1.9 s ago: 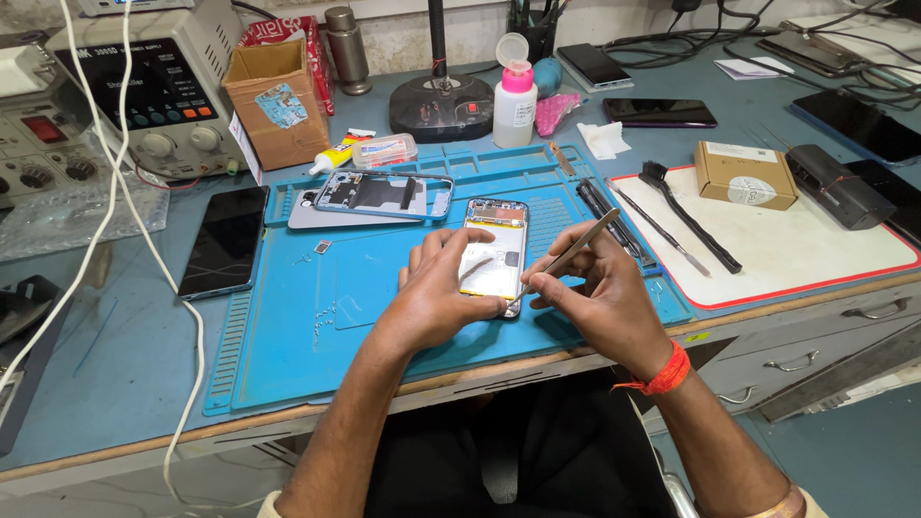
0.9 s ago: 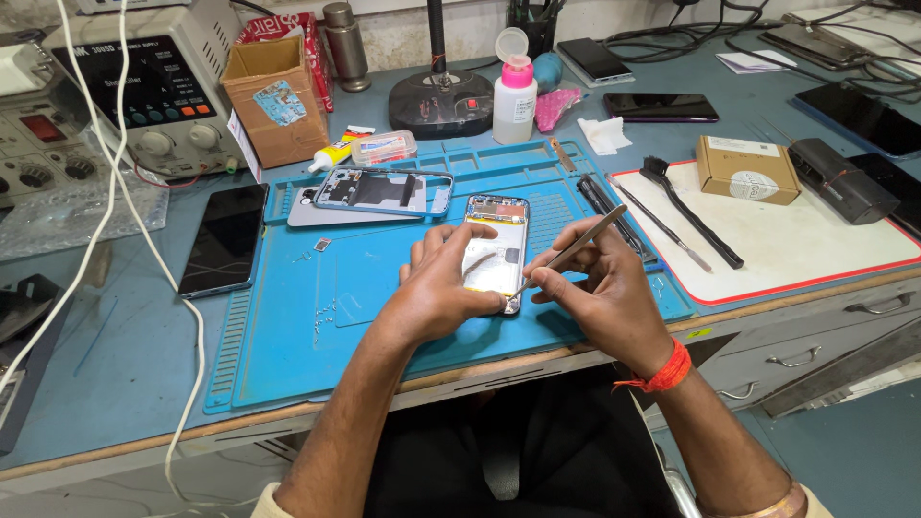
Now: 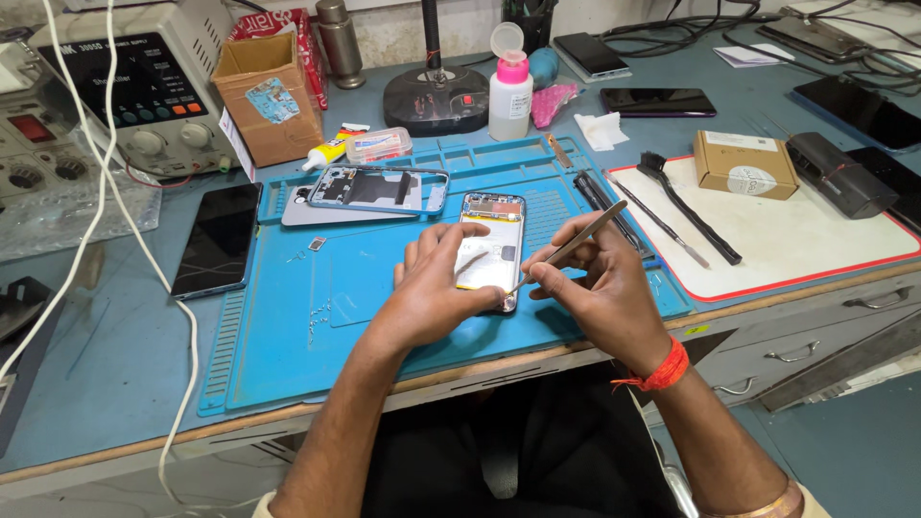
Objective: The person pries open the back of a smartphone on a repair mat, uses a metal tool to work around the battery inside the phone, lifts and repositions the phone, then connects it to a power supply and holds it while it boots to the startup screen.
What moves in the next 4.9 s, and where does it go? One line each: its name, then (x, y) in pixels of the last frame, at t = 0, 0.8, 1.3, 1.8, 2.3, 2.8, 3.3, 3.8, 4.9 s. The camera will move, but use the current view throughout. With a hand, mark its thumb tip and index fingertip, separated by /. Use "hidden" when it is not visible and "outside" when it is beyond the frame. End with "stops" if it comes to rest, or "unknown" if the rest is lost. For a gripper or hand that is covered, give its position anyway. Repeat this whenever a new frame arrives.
left hand: (498, 304)/(483, 233) (498, 305)/(486, 231) (495, 302)/(470, 208) (497, 305)/(473, 212) (498, 299)/(475, 215) (504, 301)/(474, 214) (489, 289)/(466, 214) (496, 307)/(470, 212) (477, 295)/(470, 223)

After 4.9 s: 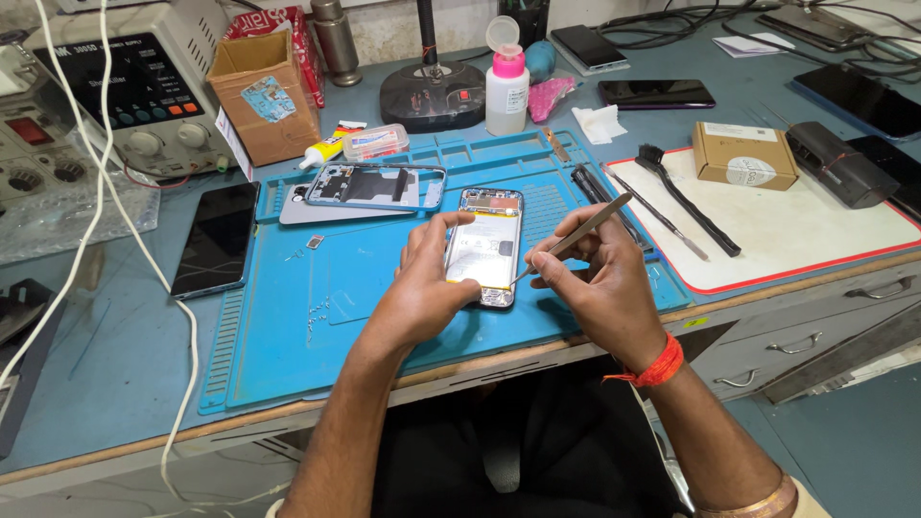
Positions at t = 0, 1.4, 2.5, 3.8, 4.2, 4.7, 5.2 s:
opened smartphone with exposed battery: (485, 248) (503, 262) (501, 264) (489, 279) (491, 278) stops
metal tweezers: (574, 237) (602, 232) (580, 222) stops
left hand: (476, 290)/(469, 219) (481, 279)/(438, 203) (466, 266)/(433, 213) (481, 310)/(476, 232) (479, 312)/(473, 231) (487, 317)/(482, 240) (488, 314)/(487, 241)
right hand: (538, 255)/(559, 232) (608, 226)/(595, 214) (513, 308)/(503, 251) (509, 298)/(491, 251) (528, 306)/(493, 260) (524, 313)/(495, 268) (523, 312)/(496, 273)

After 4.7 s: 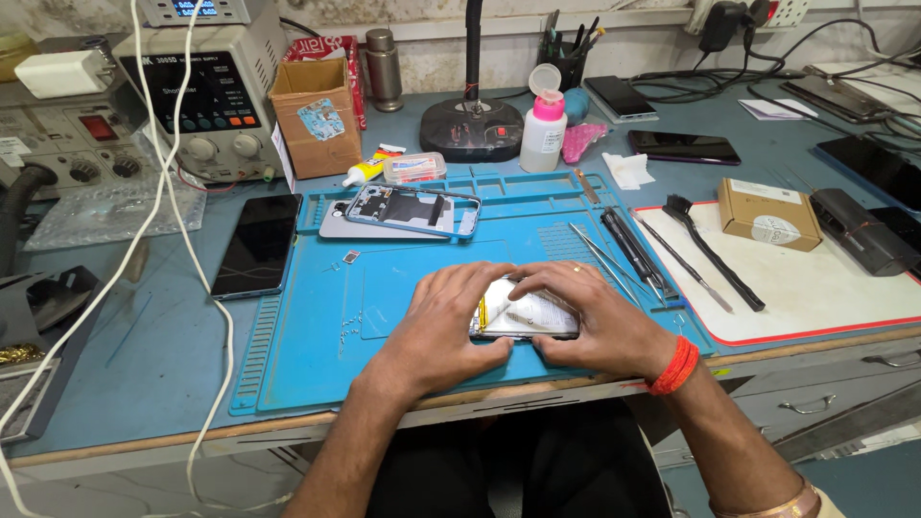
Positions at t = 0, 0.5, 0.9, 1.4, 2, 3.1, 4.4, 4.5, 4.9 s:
opened smartphone with exposed battery: (517, 309) (520, 309) (527, 310) (532, 315) (542, 328) (544, 337) stops
metal tweezers: (604, 263) (604, 263) (604, 263) (603, 263) (656, 284) (629, 433) stops
left hand: (506, 346)/(507, 270) (507, 343)/(512, 272) (503, 350)/(510, 271) (505, 358)/(517, 277) (508, 380)/(519, 262) (529, 392)/(530, 314) (533, 389)/(533, 316) (533, 387)/(532, 315) (527, 383)/(528, 314)
right hand: (542, 345)/(518, 298) (542, 344)/(518, 303) (564, 264)/(570, 242) (605, 267)/(613, 265) (645, 288)/(643, 273) (594, 421)/(611, 420) stops

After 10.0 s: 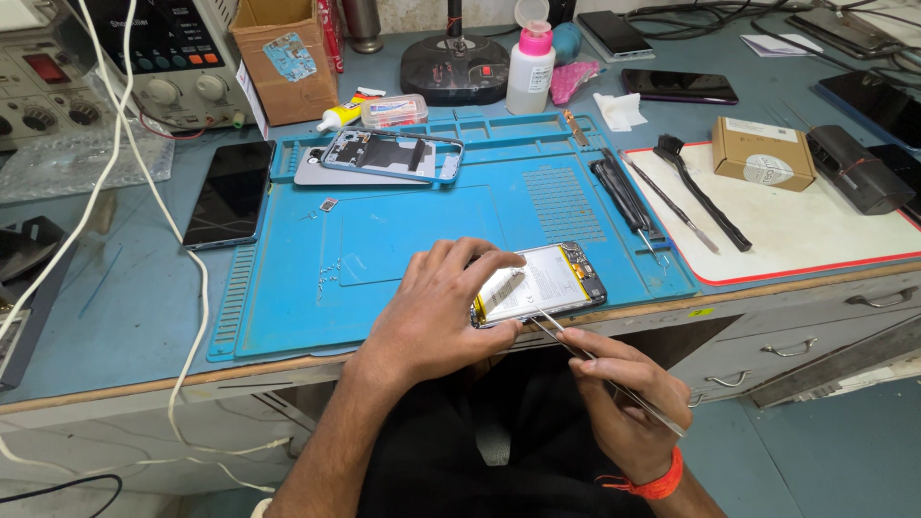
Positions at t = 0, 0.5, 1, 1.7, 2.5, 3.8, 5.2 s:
opened smartphone with exposed battery: (531, 283) (530, 284) (531, 284) (530, 284) (529, 286) (463, 220) (460, 224)
metal tweezers: (610, 374) (610, 374) (610, 379) (613, 381) (634, 344) (573, 191) (582, 206)
left hand: (512, 332)/(515, 260) (512, 330)/(515, 261) (512, 331)/(515, 261) (512, 332)/(515, 261) (512, 337)/(516, 259) (467, 222)/(450, 188) (467, 239)/(444, 198)
right hand: (574, 359)/(589, 358) (572, 360)/(585, 360) (573, 362)/(588, 362) (573, 365)/(592, 364) (601, 347)/(591, 333) (518, 226)/(511, 222) (520, 234)/(518, 234)

